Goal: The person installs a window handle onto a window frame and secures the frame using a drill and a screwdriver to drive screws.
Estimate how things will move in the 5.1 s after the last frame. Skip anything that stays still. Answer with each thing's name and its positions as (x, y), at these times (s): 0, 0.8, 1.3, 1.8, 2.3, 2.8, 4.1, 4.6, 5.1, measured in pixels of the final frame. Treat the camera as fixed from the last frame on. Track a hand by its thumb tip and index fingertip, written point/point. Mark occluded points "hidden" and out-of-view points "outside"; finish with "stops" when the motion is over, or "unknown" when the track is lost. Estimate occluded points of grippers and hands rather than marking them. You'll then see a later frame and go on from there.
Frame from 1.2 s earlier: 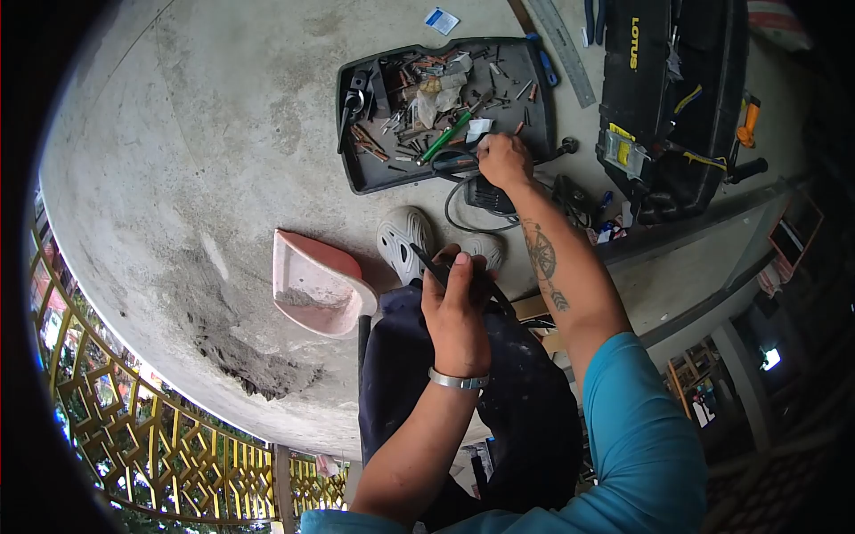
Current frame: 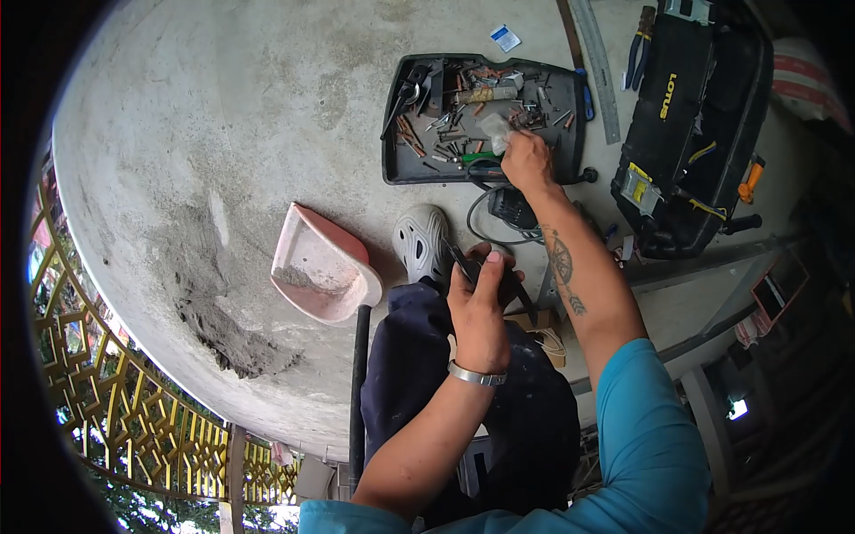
black window handle: (473, 271) (479, 275) (474, 272) (470, 269) (467, 268) (474, 268) (498, 274) stops
bunch of black handle parts: (413, 93) (413, 93) (413, 93) (413, 93) (450, 119) (469, 140) (486, 130) stops
small clear plastic bag: (496, 129) (532, 151) stops
left hand: (493, 255)/(488, 247) (497, 258)/(497, 254) (491, 256)/(489, 249) (487, 251)/(487, 244) (480, 250)/(481, 242) (492, 252)/(491, 246) (518, 261)/(513, 254) stops
right hand: (511, 146)/(506, 135) (486, 139)/(479, 112) (447, 126)/(430, 81) (472, 125)/(461, 103) (450, 131)/(441, 118) (465, 164)/(456, 151) (491, 136)/(495, 121) (538, 97)/(544, 93) (538, 83)/(544, 79)

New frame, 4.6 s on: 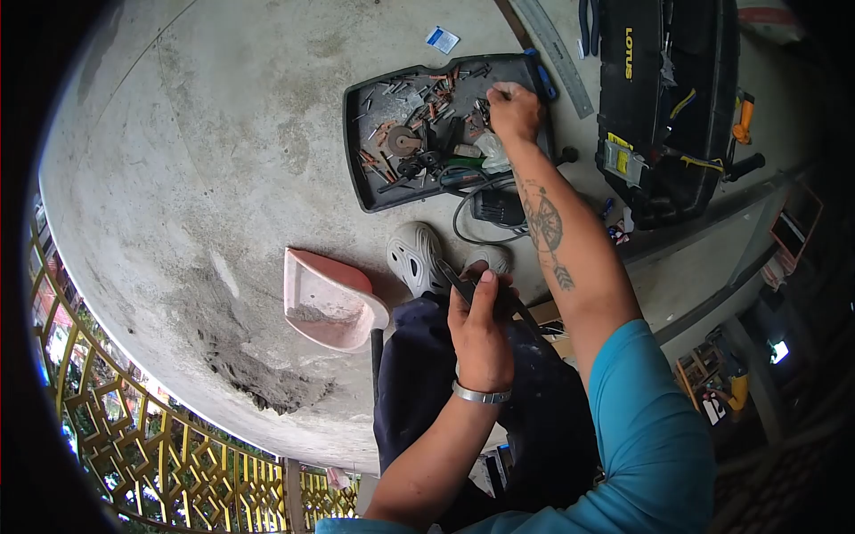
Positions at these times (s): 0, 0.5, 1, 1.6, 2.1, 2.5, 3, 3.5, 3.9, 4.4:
black window handle: (469, 288) (463, 289) (500, 344) outside outside outside outside (427, 516) (454, 515) (492, 512)
left hand: (485, 275)/(484, 266) (483, 276)/(483, 266) (519, 355)/(518, 325) outside outside outside (498, 531)/(486, 532) (496, 499)/(495, 496) (496, 501)/(495, 499) (498, 512)/(493, 511)
right hand: (489, 91)/(495, 85) (486, 76)/(492, 70) (602, 286)/(588, 300) outside outside outside outside (428, 517)/(427, 514) (454, 516)/(454, 513) (489, 513)/(489, 511)

